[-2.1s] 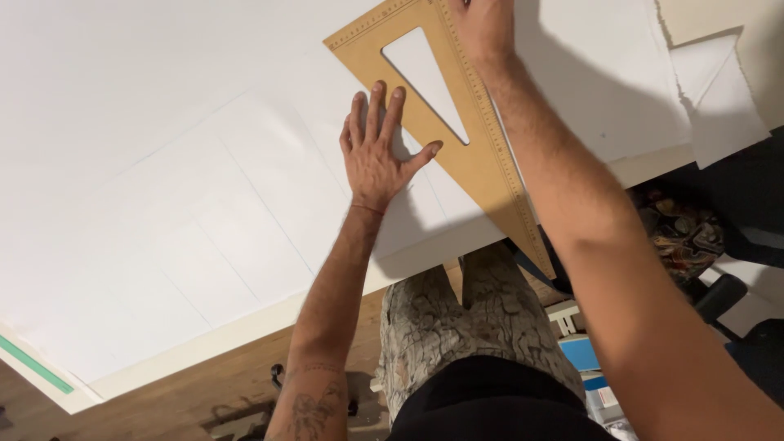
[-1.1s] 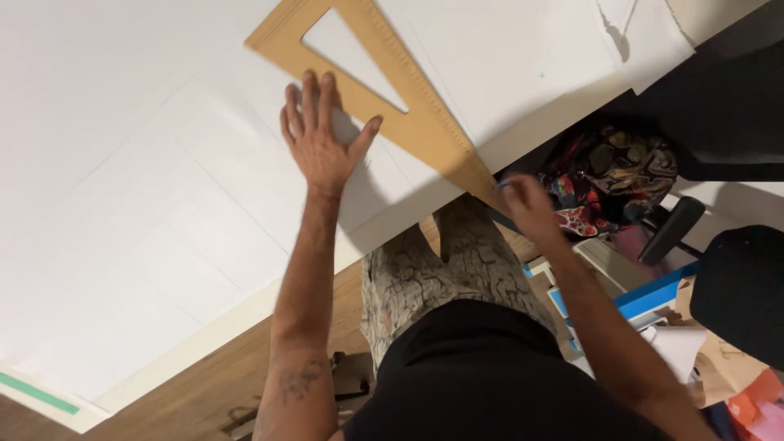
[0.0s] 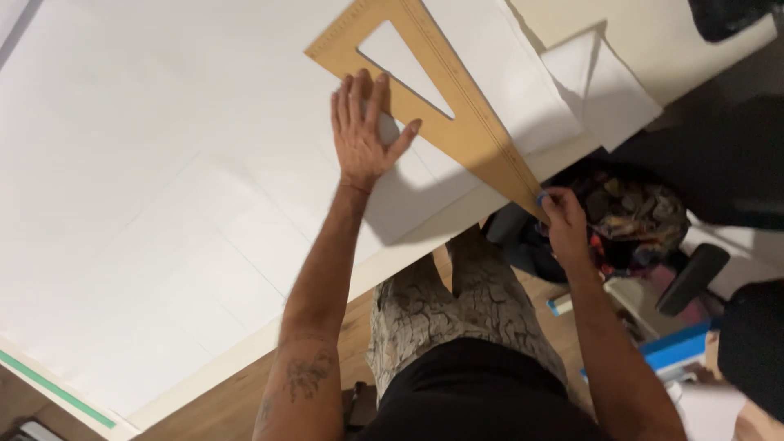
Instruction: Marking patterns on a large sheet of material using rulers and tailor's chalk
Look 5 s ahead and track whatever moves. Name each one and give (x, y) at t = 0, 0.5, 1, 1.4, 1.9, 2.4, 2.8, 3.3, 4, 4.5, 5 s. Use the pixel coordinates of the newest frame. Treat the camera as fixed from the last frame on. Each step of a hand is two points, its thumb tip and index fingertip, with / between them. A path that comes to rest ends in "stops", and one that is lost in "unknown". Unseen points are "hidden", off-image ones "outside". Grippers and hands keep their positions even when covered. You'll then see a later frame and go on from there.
large tan triangular set square: (453, 123) (450, 118) (448, 117) (450, 118) (449, 119) (452, 115) (451, 112) (449, 113) (450, 115) (429, 156) (376, 303)
blue tailor's chalk: (541, 198) (535, 199) (536, 202) (531, 206) (527, 209) (536, 201) (558, 152) hidden hidden (539, 193) (496, 267)
left hand: (415, 123)/(378, 76) (427, 125)/(379, 70) (423, 124)/(380, 67) (422, 122)/(380, 67) (424, 117)/(382, 65) (424, 117)/(382, 65) (423, 118)/(380, 63) (421, 117)/(376, 63) (423, 117)/(376, 64) (399, 179)/(356, 136) (318, 320)/(313, 315)
right hand: (543, 197)/(541, 193) (540, 200)/(537, 196) (541, 202)/(538, 198) (538, 206)/(535, 201) (533, 209)/(529, 204) (541, 201)/(537, 198) (558, 155)/(558, 150) unknown

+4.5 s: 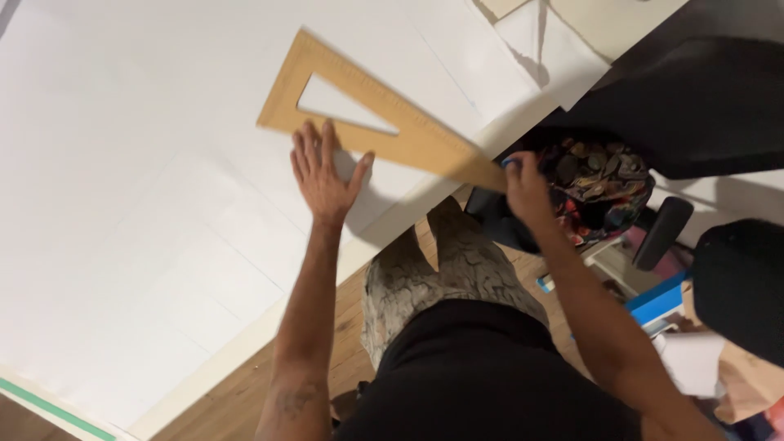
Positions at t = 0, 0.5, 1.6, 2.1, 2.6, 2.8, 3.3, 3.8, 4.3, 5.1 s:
large tan triangular set square: (401, 136) (363, 275) outside outside outside outside outside outside outside outside
blue tailor's chalk: (507, 163) (470, 229) (300, 432) (204, 437) (138, 388) (125, 389) outside hidden hidden outside
left hand: (375, 158)/(330, 121) (310, 296)/(305, 297) outside unknown
right hand: (514, 166)/(513, 159) (475, 233)/(473, 231) (301, 436)/(298, 428) (207, 440)/(200, 433) (139, 391)/(135, 384) (117, 388)/(116, 385) outside outside outside outside

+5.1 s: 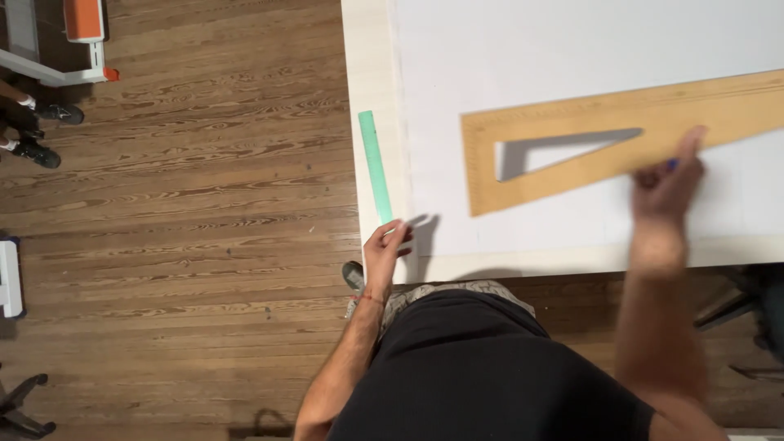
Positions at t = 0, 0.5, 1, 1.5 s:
large tan triangular set square: (649, 129) (458, 189) (404, 247) (393, 183)
blue tailor's chalk: (671, 163) (498, 189) (436, 247) (420, 198)
left hand: (404, 227)/(402, 222) (228, 214)/(229, 209) (187, 106)/(189, 89) outside
right hand: (700, 129)/(679, 163) (468, 173)/(502, 202) (407, 236)/(441, 265) (406, 174)/(424, 212)

